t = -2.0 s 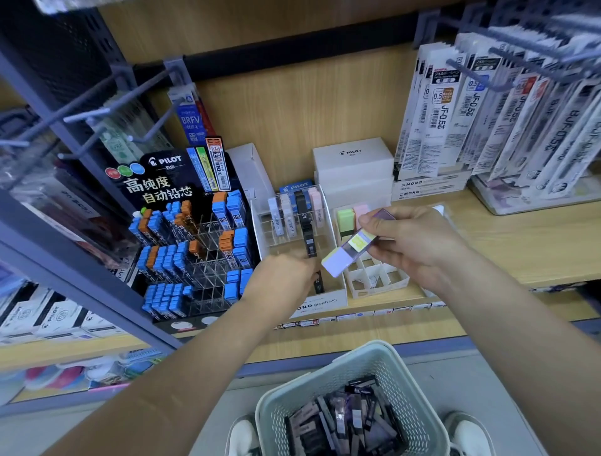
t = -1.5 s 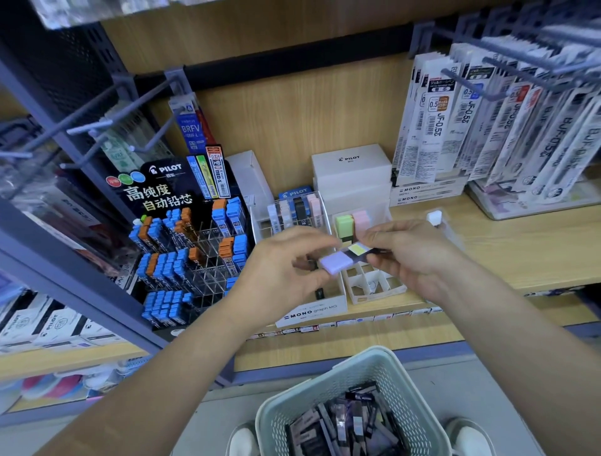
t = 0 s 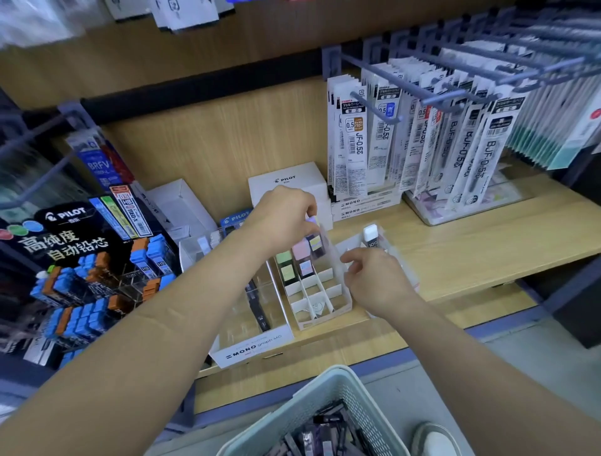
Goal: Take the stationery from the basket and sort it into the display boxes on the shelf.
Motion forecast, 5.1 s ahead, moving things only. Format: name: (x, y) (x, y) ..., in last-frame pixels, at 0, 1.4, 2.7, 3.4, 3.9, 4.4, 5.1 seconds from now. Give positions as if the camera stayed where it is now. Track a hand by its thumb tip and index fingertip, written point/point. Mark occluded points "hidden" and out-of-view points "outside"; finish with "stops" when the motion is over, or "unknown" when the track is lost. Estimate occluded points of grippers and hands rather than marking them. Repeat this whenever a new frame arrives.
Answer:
slim pink lead case: hidden hidden hidden hidden (241, 362) (230, 332) (215, 293)
slim pale blue lead case: hidden hidden (289, 444) (256, 421) (203, 348) (251, 312) (235, 296)
pink-capped translucent lead case: hidden hidden (318, 446) (298, 433) (273, 324) (266, 261) (262, 244)
white-capped dark lead case: hidden hidden hidden outside (309, 377) (282, 311) (279, 290)
left hand: (319, 225)/(311, 215) (299, 404)/(303, 411) outside (285, 425)/(284, 417) (225, 348)/(231, 358) (259, 317)/(271, 300) (222, 288)/(238, 265)
right hand: (353, 270)/(342, 255) (347, 352)/(342, 364) (316, 455)/(313, 451) outside/(283, 435) (243, 345)/(260, 345) (235, 289)/(246, 285) (235, 274)/(242, 267)

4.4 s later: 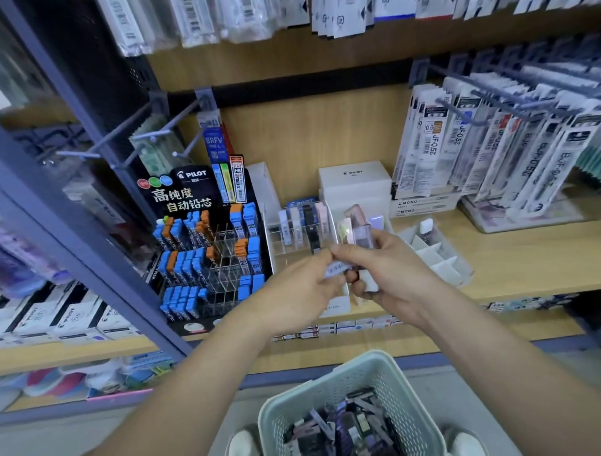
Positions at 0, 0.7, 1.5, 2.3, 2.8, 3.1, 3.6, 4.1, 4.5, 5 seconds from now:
slim pink lead case: hidden (324, 220) (331, 230) (321, 209) (304, 201) (307, 192) (310, 194) (320, 202) (324, 220) (322, 225)
slim pink lead case: (323, 276) (313, 247) (317, 272) (324, 251) (329, 239) (360, 215) (376, 202) (366, 203) stops
slim pale blue lead case: (336, 268) (328, 251) (315, 284) (328, 258) (332, 256) (359, 230) (373, 214) (364, 214) stops
pink-capped translucent lead case: (358, 226) (357, 211) (346, 217) (345, 228) (364, 231) (398, 214) (413, 202) (402, 203) stops
white-capped dark lead case: (366, 268) (367, 250) (359, 259) (359, 277) (374, 280) (396, 255) (404, 240) (393, 241) stops
left hand: (345, 271)/(352, 262) (318, 244)/(334, 227) (323, 263)/(325, 262) (328, 239)/(332, 242) (310, 227)/(309, 231) (296, 211)/(299, 201) (297, 188)/(305, 183) (314, 193)/(320, 186) (323, 206)/(329, 200) (324, 206)/(328, 207)
right hand: (329, 246)/(338, 244) (332, 233)/(338, 228) (324, 242)/(329, 237) (328, 242)/(315, 252) (336, 258)/(341, 247) (367, 230)/(373, 223) (379, 217)/(388, 211) (369, 216)/(377, 211) stops

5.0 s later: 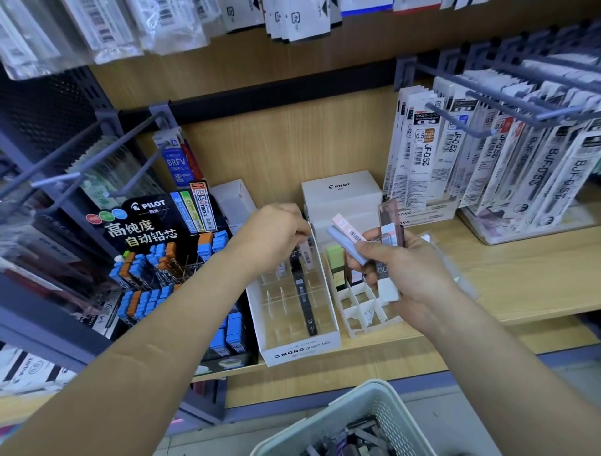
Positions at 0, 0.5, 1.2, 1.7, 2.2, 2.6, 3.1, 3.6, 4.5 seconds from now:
slim pink lead case: (348, 229) (336, 242) (306, 254) (313, 272) stops
slim pale blue lead case: (347, 244) (338, 258) (347, 244) (341, 243) (337, 246) (333, 244) (320, 243) (256, 252) (262, 261)
pink-capped translucent lead case: (391, 228) (374, 227) (389, 229) (392, 229) (393, 230) (380, 233) (361, 240) (368, 247) (358, 249)
white-capped dark lead case: (384, 276) (379, 282) (391, 279) (389, 280) (390, 281) (384, 283) (379, 297) (386, 282) (375, 288)
left hand: (305, 230)/(311, 230) (327, 229)/(330, 233) (303, 239)/(306, 236) (315, 252)/(316, 254) (304, 246)/(310, 249) (311, 233)/(317, 228) (302, 220)/(309, 224) (249, 230)/(247, 226) (264, 246)/(256, 244)
right hand: (355, 246)/(364, 236) (344, 254)/(352, 244) (358, 254)/(363, 240) (357, 252)/(364, 235) (358, 251)/(365, 237) (346, 247)/(349, 243) (336, 248)/(342, 259) (359, 253)/(353, 256) (347, 255)/(341, 257)

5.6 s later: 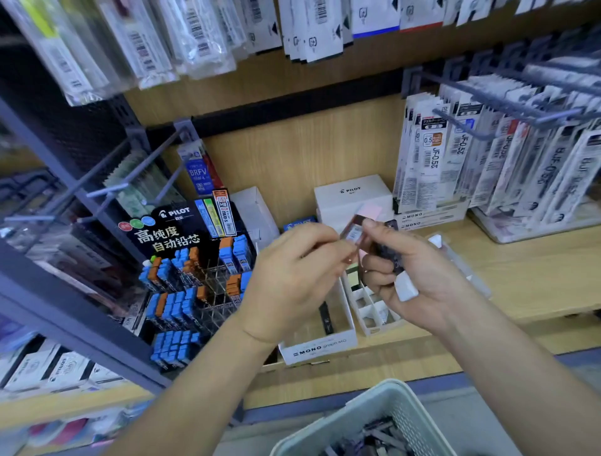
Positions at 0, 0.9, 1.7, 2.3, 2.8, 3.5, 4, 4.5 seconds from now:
pink-capped translucent lead case: (358, 231) (337, 279) (377, 267) (382, 278) (379, 271) stops
white-capped dark lead case: (399, 273) (401, 306) (456, 252) (447, 252) (424, 258) (368, 239) (389, 247) (442, 237)
slim black lead case: hidden hidden hidden hidden hidden (465, 250) (493, 250) (515, 251)
slim black lead case: hidden (372, 261) (470, 236) (465, 248) (465, 241) (484, 235) (488, 235) (535, 255)
left hand: (345, 251)/(351, 241) (323, 258)/(317, 243) (372, 250)/(372, 256) (378, 254)/(373, 258) (379, 219)/(390, 228) (370, 233)/(373, 203) (385, 232)/(390, 219) (442, 222)/(443, 210)
right hand: (362, 225)/(357, 229) (344, 269)/(332, 265) (446, 229)/(430, 231) (436, 246)/(436, 246) (431, 233)/(430, 246) (441, 246)/(440, 235) (459, 230)/(450, 228) (506, 259)/(497, 251)

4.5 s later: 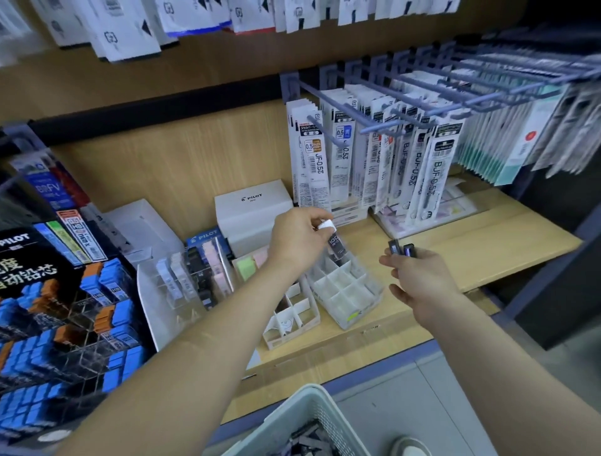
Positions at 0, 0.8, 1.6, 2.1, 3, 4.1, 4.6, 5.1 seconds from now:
white-capped dark lead case: (333, 241) (340, 255) stops
slim black lead case: (394, 248) (377, 254) (364, 241) (356, 241) (170, 266) (192, 309) (199, 306) (220, 342)
slim black lead case: (409, 251) (400, 255) (385, 224) (391, 249) (296, 258) (245, 274) (247, 275) (248, 278)
left hand: (333, 226)/(334, 214) (343, 227)/(343, 232) (371, 263)/(371, 223) (340, 223)/(339, 213) (159, 249)/(162, 244) (191, 291)/(194, 288) (191, 290)/(193, 292) (223, 332)/(223, 328)
right hand: (387, 256)/(381, 249) (377, 264)/(374, 260) (368, 223)/(365, 232) (377, 229)/(361, 238) (283, 266)/(288, 239) (245, 284)/(240, 272) (247, 275)/(243, 279) (246, 278)/(242, 280)

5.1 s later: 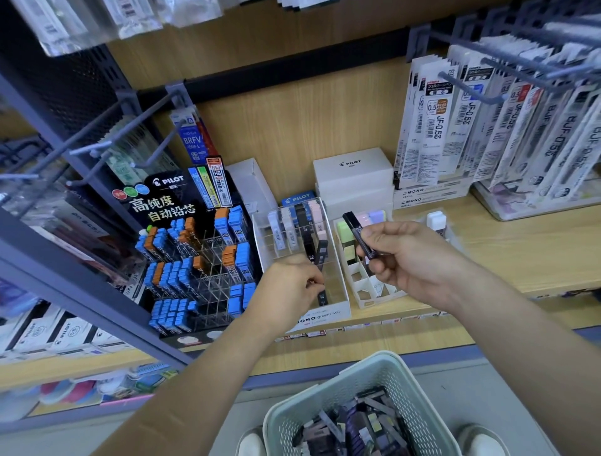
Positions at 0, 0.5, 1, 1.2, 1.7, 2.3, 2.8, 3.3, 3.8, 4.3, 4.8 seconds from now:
slim black lead case: (360, 235) (366, 234) (358, 238) (351, 239) (347, 245) (308, 279) (319, 292) stops
left hand: (323, 283)/(323, 280) (319, 247)/(328, 237) (306, 245)/(308, 240) (312, 247)/(315, 237) (310, 251)/(315, 233) (303, 263)/(306, 254) (317, 281)/(320, 272) (302, 267)/(311, 257) (303, 246)/(309, 227) (309, 243)/(311, 229) (292, 281)/(299, 282)
right hand: (357, 235)/(352, 237) (364, 234)/(356, 233) (357, 242)/(350, 238) (354, 251)/(349, 239) (351, 259)/(348, 248) (345, 268)/(337, 260) (345, 261)/(337, 253) (332, 262)/(320, 241) (325, 267)/(311, 247) (326, 264)/(313, 248) (376, 296)/(364, 302)

